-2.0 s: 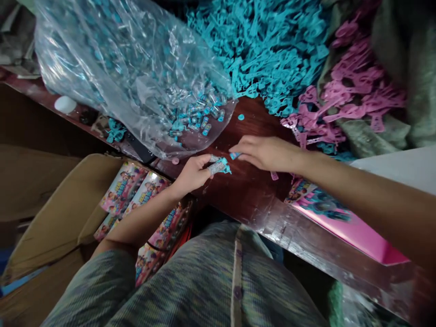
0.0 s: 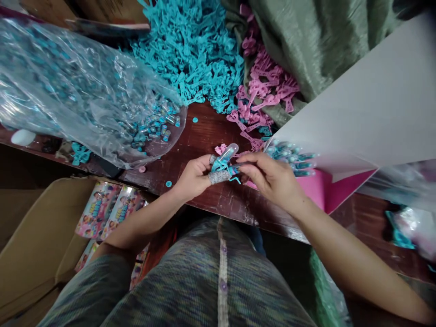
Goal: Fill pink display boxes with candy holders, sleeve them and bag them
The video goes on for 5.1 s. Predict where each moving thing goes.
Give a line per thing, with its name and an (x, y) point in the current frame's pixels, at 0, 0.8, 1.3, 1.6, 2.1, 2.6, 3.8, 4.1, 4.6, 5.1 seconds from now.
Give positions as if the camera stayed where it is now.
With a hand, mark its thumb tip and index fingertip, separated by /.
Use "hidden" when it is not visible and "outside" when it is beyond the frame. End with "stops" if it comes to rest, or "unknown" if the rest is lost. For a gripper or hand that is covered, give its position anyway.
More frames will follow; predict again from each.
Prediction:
blue candy holders, pair: (223, 166) (290, 216) (291, 184) (275, 181) (275, 181) hidden hidden hidden hidden hidden
blue-capped clear candy tube: (230, 152) (318, 221) (298, 188) hidden hidden hidden hidden hidden hidden hidden
blue-capped clear candy tube: (235, 170) (338, 228) hidden hidden hidden hidden hidden hidden hidden hidden
pink candy holder: (221, 149) (221, 149) (221, 149) (226, 152) (236, 156) (165, 174) (154, 166) (151, 167) (156, 174) (190, 166)
blue-capped clear candy tube: hidden hidden hidden hidden hidden hidden (159, 161) (153, 164) (164, 164) (204, 150)
left hand: (229, 176)/(224, 172) (287, 217)/(288, 208) (284, 175)/(293, 178) (255, 156)/(260, 150) (218, 158)/(222, 154) (166, 184)/(159, 173) (146, 172)/(156, 167) (142, 174)/(150, 171) (156, 173)/(157, 179) (189, 162)/(190, 163)
right hand: (240, 167)/(236, 165) (316, 232)/(315, 209) (296, 188)/(293, 183) (298, 184)/(294, 181) (293, 177)/(311, 150) unknown

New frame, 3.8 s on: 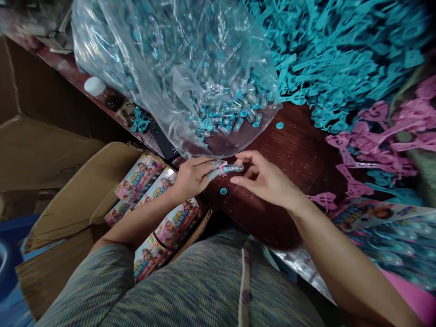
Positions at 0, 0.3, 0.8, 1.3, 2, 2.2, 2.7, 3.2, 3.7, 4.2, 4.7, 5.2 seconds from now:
pink candy holder: (221, 168) (218, 167) (224, 181) (257, 181) (276, 175) stops
blue-capped clear candy tube: (234, 167) (225, 167) (239, 172) (309, 180) (319, 165) (286, 174) (263, 172) (197, 163) (234, 169) (318, 229) outside outside
blue candy holders, pair: hidden hidden hidden hidden (302, 151) (286, 175) (256, 170) (201, 172) (232, 194) (348, 267) hidden outside
blue-capped clear candy tube: hidden hidden hidden hidden hidden hidden hidden (230, 124) (243, 184) (329, 253) outside hidden
left hand: (211, 172)/(222, 169) (205, 172)/(213, 170) (227, 180)/(220, 184) (259, 176)/(258, 176) (277, 152)/(291, 144) (265, 179)/(270, 173) (241, 172)/(253, 164) (201, 168)/(200, 174) (235, 193)/(226, 188) (301, 241)/(298, 231) outside (418, 273)/(398, 273)
right hand: (230, 175)/(232, 167) (223, 162)/(227, 173) (232, 179)/(230, 172) (296, 186)/(298, 177) (307, 176)/(314, 164) (281, 178)/(280, 167) (257, 179)/(260, 170) (218, 133)/(224, 128) (246, 188)/(239, 179) (351, 274)/(321, 251) outside (435, 311)/(417, 297)

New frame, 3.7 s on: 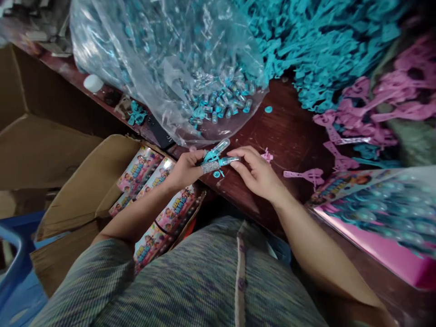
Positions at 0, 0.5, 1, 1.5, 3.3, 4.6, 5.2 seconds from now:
pink candy holder: (267, 156) (267, 156) (267, 156) (267, 156) (422, 238) outside outside
pink candy holder: (307, 175) (307, 175) (307, 175) (307, 175) (355, 214) (415, 198) (434, 244)
blue-capped clear candy tube: (221, 147) (299, 195) outside (411, 257) hidden hidden hidden
blue candy holders, pair: (213, 161) (313, 213) hidden outside outside hidden hidden
blue-capped clear candy tube: (230, 161) (306, 213) outside hidden hidden hidden hidden
left hand: (221, 167)/(216, 167) (283, 206)/(281, 200) (416, 273)/(408, 247) (391, 228)/(375, 232) outside/(424, 236) outside outside
right hand: (232, 163)/(226, 156) (322, 225)/(302, 215) outside (408, 261)/(396, 255) unknown

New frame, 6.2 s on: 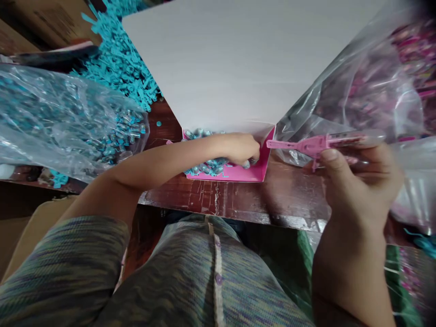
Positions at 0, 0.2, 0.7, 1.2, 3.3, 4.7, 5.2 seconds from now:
pink candy holder: (308, 146) (296, 145) (239, 141) (234, 140) (266, 149) stops
pink candy holder: (313, 153) (303, 152) (242, 141) (236, 140) (280, 155) stops
pink-capped clear candy tube: (347, 140) (328, 139) (245, 137) (235, 138) (267, 149) stops
pink-capped clear candy tube: (347, 161) (333, 157) hidden hidden (283, 154) stops
pink candy holders, pair: hidden hidden hidden hidden (177, 106) (268, 197) (269, 189)
pink-capped clear candy tube: hidden hidden hidden hidden outside (282, 198) (284, 193)
left hand: (242, 161)/(250, 167) (229, 150)/(240, 156) (198, 152)/(206, 160) (205, 145)/(218, 146) (185, 101)/(179, 100) (260, 194)/(261, 193) (249, 184)/(261, 189)
right hand: (317, 154)/(337, 147) (300, 153)/(317, 148) (245, 142)/(241, 139) (235, 140)/(235, 139) outside (281, 205)/(277, 196) (339, 183)/(313, 191)

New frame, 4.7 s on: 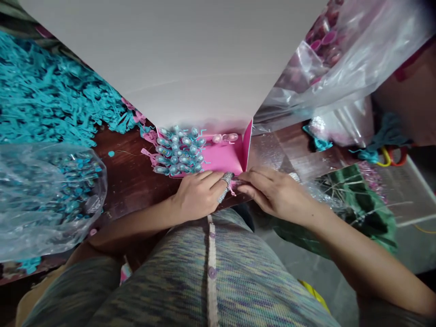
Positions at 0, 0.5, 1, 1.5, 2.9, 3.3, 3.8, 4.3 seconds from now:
pink candy holders, pair: (231, 185) (230, 178) (219, 127) (205, 143) (219, 176) (247, 142) (237, 131) (236, 130)
pink-capped clear candy tube: (240, 183) (243, 176) (232, 127) (217, 127) (237, 171) (273, 135) hidden hidden
pink-capped clear candy tube: hidden hidden (325, 40) (303, 108) (237, 175) (274, 139) hidden hidden
left hand: (223, 187)/(225, 184) (210, 182)/(222, 181) (203, 129)/(213, 129) (212, 151)/(211, 140) (218, 179)/(211, 183) (213, 135)/(223, 128) (215, 133)/(231, 129) (206, 129)/(220, 131)
right hand: (241, 190)/(238, 182) (271, 153)/(263, 163) (301, 51)/(320, 41) (303, 117)/(295, 97) (234, 181)/(240, 188) (250, 151)/(249, 138) (237, 137)/(244, 130) (233, 128)/(242, 128)

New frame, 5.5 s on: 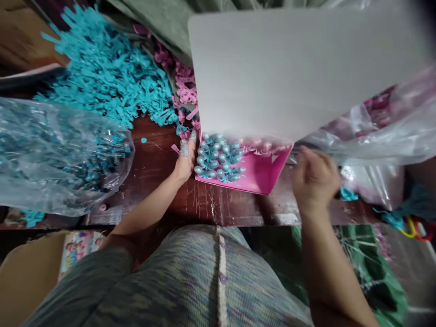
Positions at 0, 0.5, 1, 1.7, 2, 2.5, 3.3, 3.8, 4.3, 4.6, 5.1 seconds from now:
pink candy holders, pair: hidden (186, 135) (211, 161) (251, 186) (252, 189) (245, 173) (243, 179) (238, 185) (260, 204) (272, 195) (260, 149)
pink-capped clear candy tube: hidden hidden (297, 170) (262, 189) (266, 193) (259, 178) (260, 170) (256, 182) (279, 195) (295, 194) (264, 141)
pink-capped clear candy tube: hidden hidden hidden hidden hidden hidden (270, 188) (259, 194) (287, 216) (294, 198) (259, 152)
left hand: (184, 137)/(200, 127) (187, 136)/(178, 131) (214, 177)/(230, 160) (238, 188)/(239, 191) (237, 188)/(238, 190) (239, 178)/(239, 181) (251, 192)/(248, 181) (238, 190)/(228, 193) (255, 210)/(259, 197) (258, 192)/(262, 180) (239, 149)/(248, 146)

